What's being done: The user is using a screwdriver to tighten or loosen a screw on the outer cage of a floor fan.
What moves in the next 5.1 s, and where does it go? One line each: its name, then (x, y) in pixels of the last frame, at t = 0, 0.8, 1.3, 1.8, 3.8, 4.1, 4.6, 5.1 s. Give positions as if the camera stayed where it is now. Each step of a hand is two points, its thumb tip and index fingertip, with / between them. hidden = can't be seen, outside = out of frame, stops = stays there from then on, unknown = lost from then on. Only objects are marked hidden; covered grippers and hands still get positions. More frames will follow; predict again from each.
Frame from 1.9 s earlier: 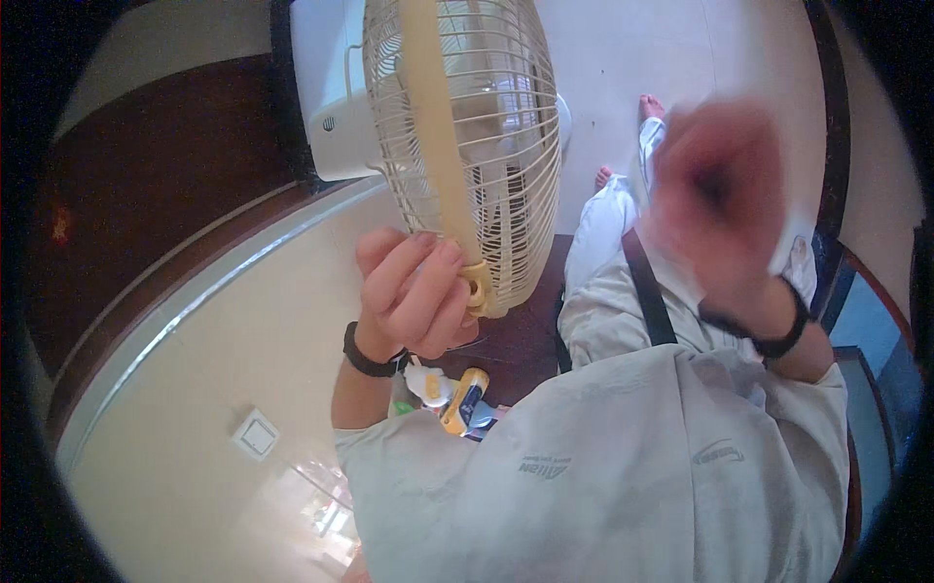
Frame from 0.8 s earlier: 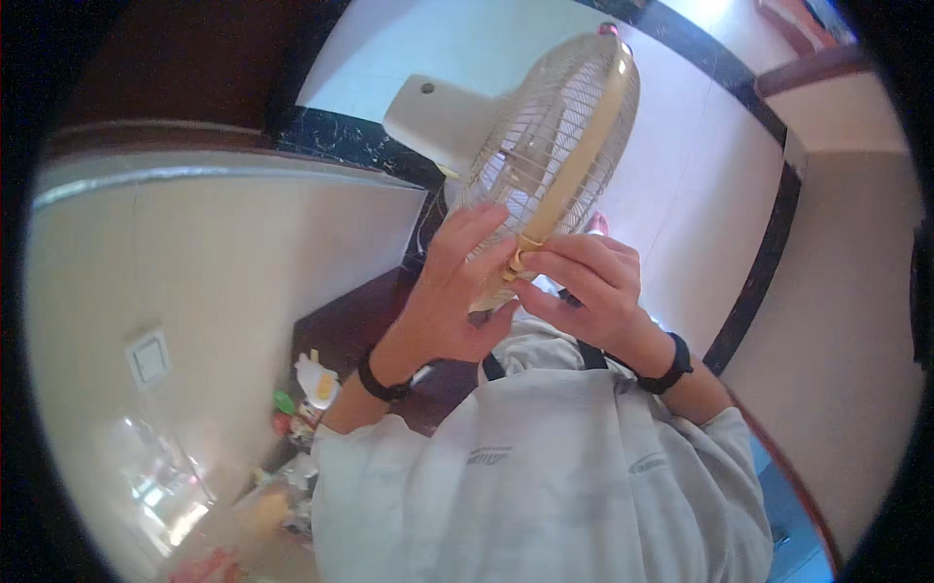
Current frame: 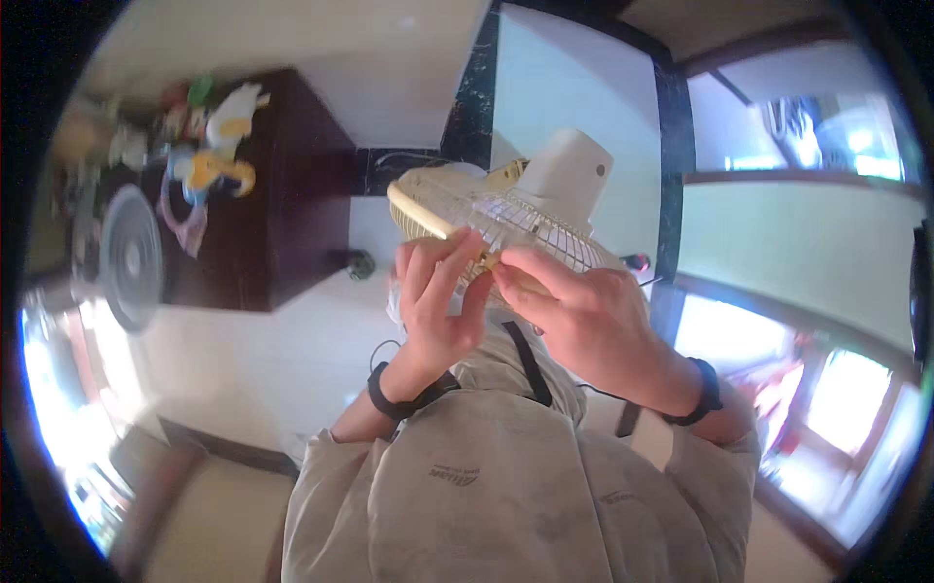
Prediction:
red and purple handled screwdriver: hidden (566, 288) (570, 288) (550, 175) (586, 230) (596, 263) (642, 302) hidden
cream plastic fan cage rim band: (479, 254) (472, 255) (460, 242) (430, 209) (398, 192) (404, 189) (432, 173) (436, 170)
left hand: (484, 279)/(477, 240) (508, 282)/(457, 235) (503, 287)/(455, 253) (502, 271)/(461, 239) (475, 244)/(428, 216) (481, 248)/(433, 223) (486, 257)/(465, 257) (472, 251)/(445, 254)
right hand: (534, 303)/(515, 272) (547, 313)/(483, 266) (564, 318)/(500, 274) (557, 201)/(509, 203) (628, 307)/(599, 259) (602, 306)/(587, 281) (636, 330)/(619, 293) (629, 360)/(635, 325)

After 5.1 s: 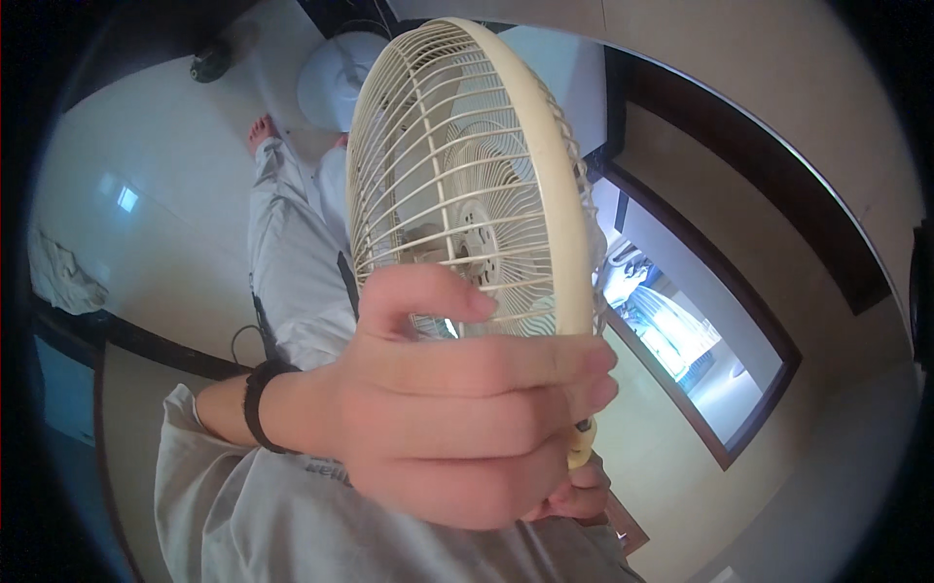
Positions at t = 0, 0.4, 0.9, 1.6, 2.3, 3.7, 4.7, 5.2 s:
red and purple handled screwdriver: hidden hidden hidden (566, 456) (531, 459) (579, 454) (588, 434) (591, 440)
cream plastic fan cage rim band: (569, 240) (565, 251) (602, 247) (615, 352) (581, 306) (612, 347) (639, 358) (653, 368)
left hand: (574, 475)/(535, 450) (577, 484)/(538, 491) (594, 474)/(570, 457) (579, 380)/(619, 378) (547, 408)/(585, 402) (592, 347)/(627, 330) (613, 341)/(656, 339) (631, 351)/(676, 332)
right hand: (507, 491)/(538, 480) (517, 504)/(554, 502) (539, 505)/(574, 501) (534, 460)/(564, 465) (500, 466)/(540, 459) (563, 466)/(593, 462) (576, 456)/(609, 425) (612, 458)/(627, 433)

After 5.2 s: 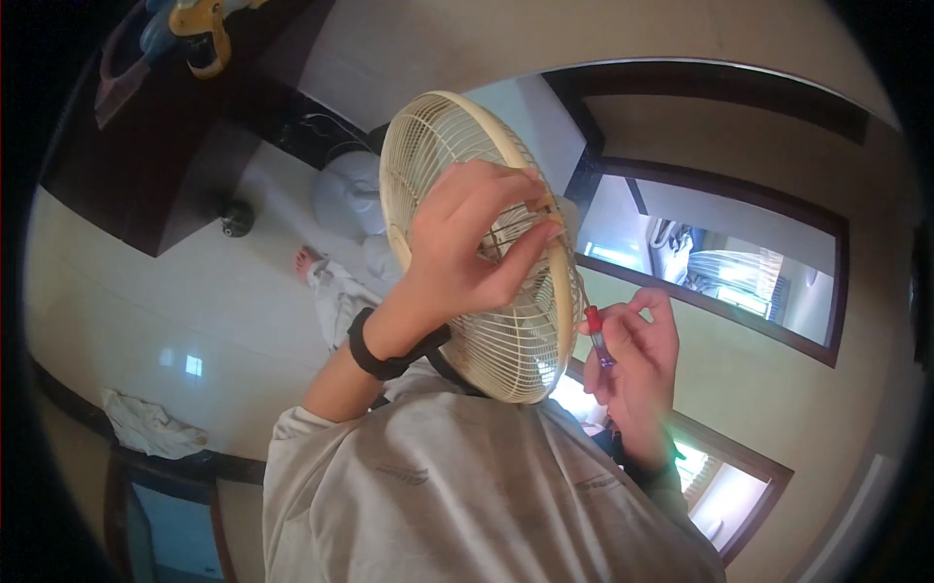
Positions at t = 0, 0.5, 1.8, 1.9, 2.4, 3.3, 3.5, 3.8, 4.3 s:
left hand: (543, 224)/(534, 191) (549, 221)/(548, 197) (555, 219)/(553, 196) (554, 218)/(552, 195) (553, 216)/(551, 193) (555, 214)/(551, 190) (556, 219)/(554, 190) (581, 271)/(587, 216) (550, 292)/(556, 269)
right hand: (611, 319)/(625, 304) (602, 358)/(607, 318) (619, 349)/(620, 325) (619, 348)/(618, 324) (620, 356)/(620, 318) (627, 321)/(593, 372) (622, 324)/(586, 372) (616, 327)/(582, 375) (609, 328)/(572, 372)

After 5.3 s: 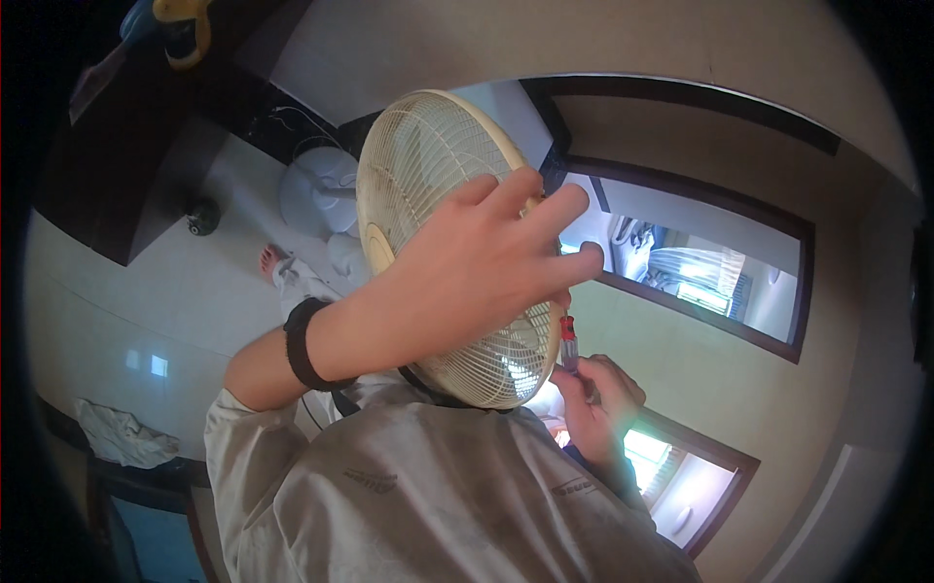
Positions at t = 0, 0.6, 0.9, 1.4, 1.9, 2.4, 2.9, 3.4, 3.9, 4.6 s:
cream plastic fan cage rim band: (536, 211) (535, 209) (534, 216) (544, 215) (546, 227) (550, 225) (556, 220) (552, 223) stops
left hand: (547, 289)/(570, 255) (542, 291)/(552, 267) (542, 295)/(550, 268) (546, 286)/(558, 266) (538, 280)/(550, 259) (540, 271)/(561, 245) (557, 278)/(582, 205) (547, 276)/(553, 252) (557, 281)/(585, 212) (547, 228)/(568, 191)
right hand: (553, 371)/(570, 365) (571, 362)/(558, 365) (555, 369)/(573, 355) (585, 353)/(564, 360) (577, 347)/(553, 371) (553, 362)/(574, 353) (587, 352)/(570, 357) (577, 349)/(576, 349) (553, 363)/(576, 355) (567, 358)/(579, 349)

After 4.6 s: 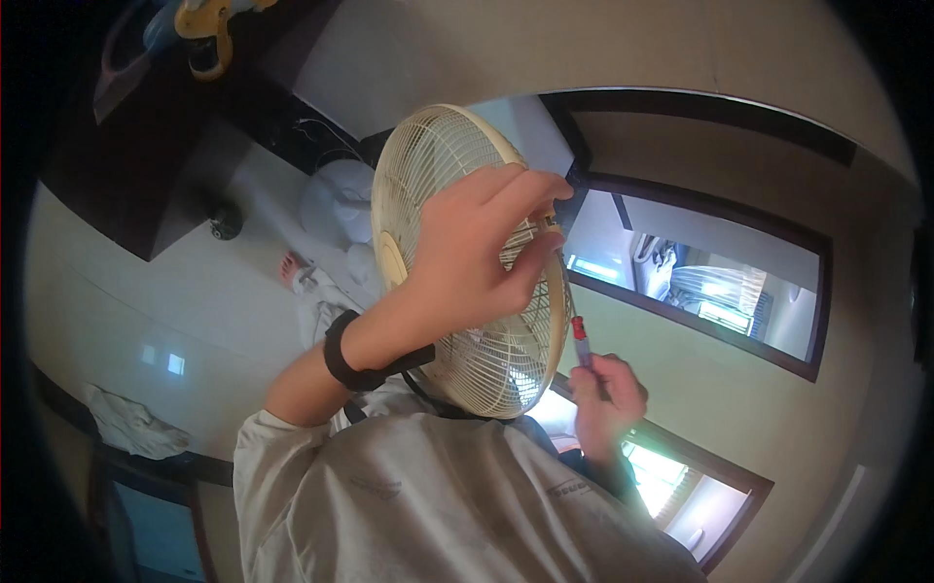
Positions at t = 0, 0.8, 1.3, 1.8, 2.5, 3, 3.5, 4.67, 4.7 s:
red and purple handled screwdriver: (578, 326) (572, 316) (561, 335) (554, 338) (558, 336) (566, 329) stops
cream plastic fan cage rim band: (550, 233) (552, 251) stops
left hand: (547, 235)/(565, 197) (540, 236)/(547, 219) (544, 255)/(557, 240) (540, 248)/(552, 236) (538, 244)/(553, 230) (538, 243)/(548, 229) stops
right hand: (573, 369)/(585, 360) (609, 337)/(571, 369) (589, 353)/(563, 355) (550, 379)/(571, 366) (578, 364)/(552, 380) (562, 363)/(577, 357) (568, 371)/(557, 382) (573, 364)/(567, 356) (570, 364)/(572, 352)

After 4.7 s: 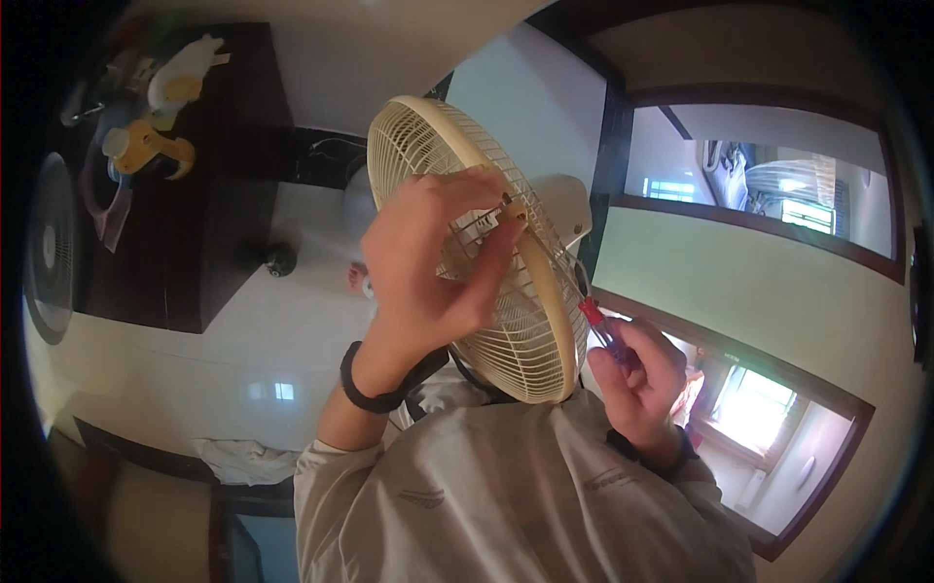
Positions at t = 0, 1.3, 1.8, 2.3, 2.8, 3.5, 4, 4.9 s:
red and purple handled screwdriver: (590, 310) (592, 314) (598, 300) (591, 294) (592, 294) (581, 308) (610, 315) (620, 162)
cream plastic fan cage rim band: (522, 233) (535, 219) (535, 223) (534, 223) (543, 217) (547, 227) (539, 225) (574, 226)
left hand: (502, 225)/(494, 200) (514, 200)/(497, 197) (509, 201)/(496, 191) (501, 206)/(496, 188) (512, 195)/(506, 177) (515, 186)/(500, 167) (514, 197)/(498, 162) (514, 207)/(510, 164)
right hand: (596, 347)/(600, 329) (599, 347)/(619, 309) (620, 355)/(611, 295) (607, 341)/(623, 312) (616, 324)/(608, 301) (601, 326)/(595, 322) (614, 334)/(585, 313) (627, 191)/(595, 163)

